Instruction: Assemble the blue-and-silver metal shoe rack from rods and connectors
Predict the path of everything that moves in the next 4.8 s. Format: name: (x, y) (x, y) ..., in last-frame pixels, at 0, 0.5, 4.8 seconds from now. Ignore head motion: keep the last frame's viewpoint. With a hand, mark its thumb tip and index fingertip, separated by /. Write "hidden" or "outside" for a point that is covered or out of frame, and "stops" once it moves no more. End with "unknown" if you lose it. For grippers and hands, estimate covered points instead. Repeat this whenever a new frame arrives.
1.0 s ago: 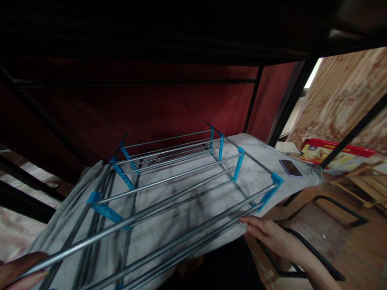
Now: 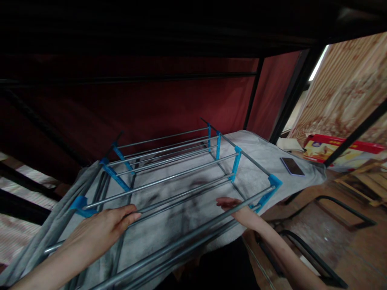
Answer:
silver metal rod: (154, 207) (155, 206) (183, 196)
right hand: (221, 208)/(215, 204) (214, 196)/(208, 191) (169, 205)/(155, 207)

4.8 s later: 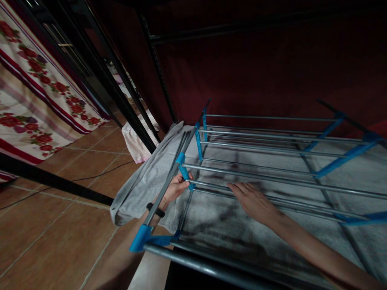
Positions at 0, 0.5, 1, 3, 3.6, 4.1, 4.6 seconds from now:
right hand: (242, 196)/(226, 187) (193, 185)/(191, 177) (197, 182)/(193, 180) (199, 186)/(190, 179) (200, 187)/(195, 184) (209, 198)/(200, 194) (212, 194)/(207, 194)

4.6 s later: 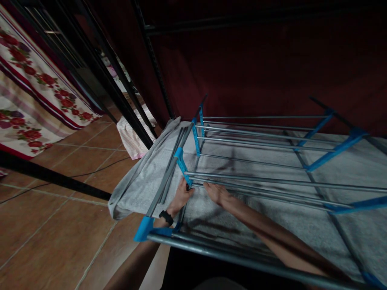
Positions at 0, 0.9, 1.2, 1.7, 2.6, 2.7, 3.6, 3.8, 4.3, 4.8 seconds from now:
silver metal rod: (281, 181) (281, 181) (281, 181) (281, 181) hidden hidden (282, 173) stops
left hand: (193, 189)/(193, 181) (196, 185)/(194, 182) (196, 184)/(194, 181) (191, 189)/(192, 180) (188, 167)/(184, 151) (188, 166)/(183, 150) (187, 162)/(184, 149) stops
right hand: (209, 188)/(205, 188) (208, 188)/(203, 186) (207, 188)/(202, 185) (208, 196)/(199, 191) unknown

